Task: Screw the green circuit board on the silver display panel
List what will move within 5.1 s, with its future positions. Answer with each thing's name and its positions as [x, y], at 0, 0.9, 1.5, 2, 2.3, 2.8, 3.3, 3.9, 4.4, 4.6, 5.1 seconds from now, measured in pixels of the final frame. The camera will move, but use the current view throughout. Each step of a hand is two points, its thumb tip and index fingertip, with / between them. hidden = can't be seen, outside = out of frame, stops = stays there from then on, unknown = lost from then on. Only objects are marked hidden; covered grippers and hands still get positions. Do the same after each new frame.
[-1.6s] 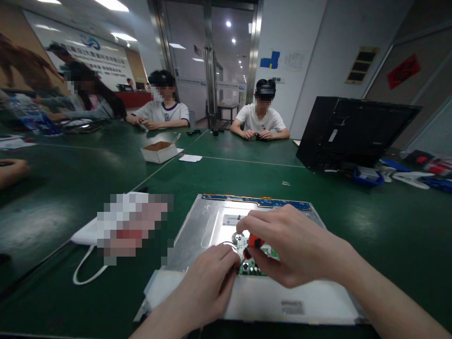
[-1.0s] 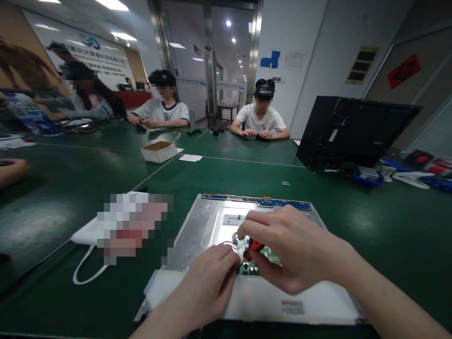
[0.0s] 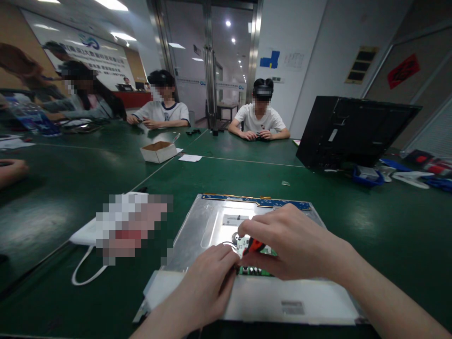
right hand: [246, 258]/[249, 249] [253, 253]/[247, 248] [255, 257]/[249, 251] [250, 261]/[251, 252] [250, 251]/[248, 247] [254, 258]/[249, 252] [254, 261]/[248, 251] [250, 260]/[253, 255] [241, 263]/[254, 253] [247, 263]/[253, 255] [244, 255]/[255, 252]

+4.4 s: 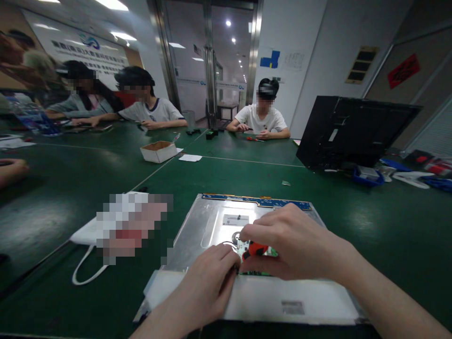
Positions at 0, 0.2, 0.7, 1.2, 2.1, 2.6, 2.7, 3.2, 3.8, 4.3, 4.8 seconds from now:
right hand: [241, 263]/[254, 253] [247, 263]/[253, 255] [244, 255]/[255, 252] [247, 252]/[245, 247] [255, 258]/[253, 252] [254, 249]/[253, 247] [256, 252]/[251, 248] [252, 247]/[253, 246] [244, 253]/[257, 252] [248, 259]/[252, 253] [255, 253]/[252, 249]

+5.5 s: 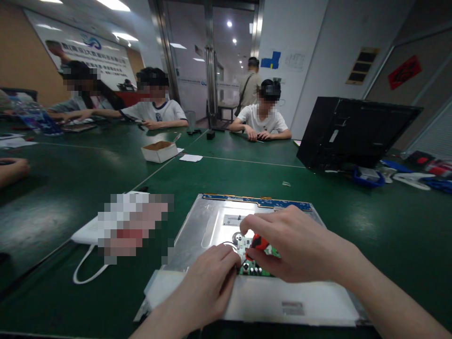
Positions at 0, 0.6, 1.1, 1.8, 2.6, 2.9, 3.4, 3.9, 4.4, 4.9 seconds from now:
right hand: [254, 249]/[249, 243] [249, 252]/[259, 251] [248, 260]/[256, 253] [248, 261]/[254, 254] [245, 260]/[255, 249] [254, 251]/[246, 241] [251, 250]/[253, 245] [246, 254]/[252, 245] [245, 256]/[251, 246] [247, 257]/[253, 249]

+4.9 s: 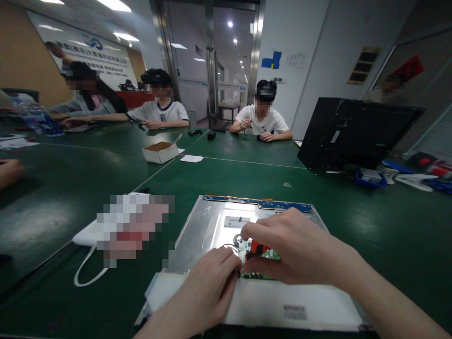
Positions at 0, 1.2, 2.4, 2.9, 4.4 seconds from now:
right hand: [249, 261]/[254, 252] [251, 253]/[255, 250] [254, 252]/[251, 247] [253, 251]/[248, 244] [253, 254]/[246, 246]

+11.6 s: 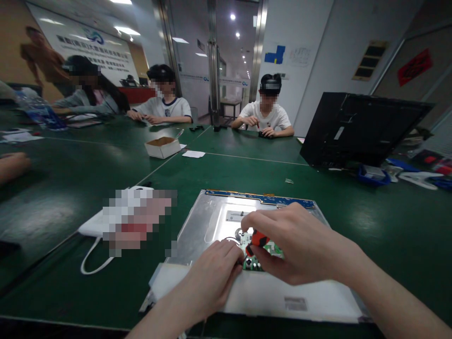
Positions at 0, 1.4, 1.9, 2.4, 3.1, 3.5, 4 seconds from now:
right hand: [258, 247]/[246, 239] [254, 244]/[248, 236] [242, 247]/[247, 237] [253, 243]/[245, 235] [246, 245]/[247, 233] [251, 243]/[248, 235] [256, 239]/[256, 235]

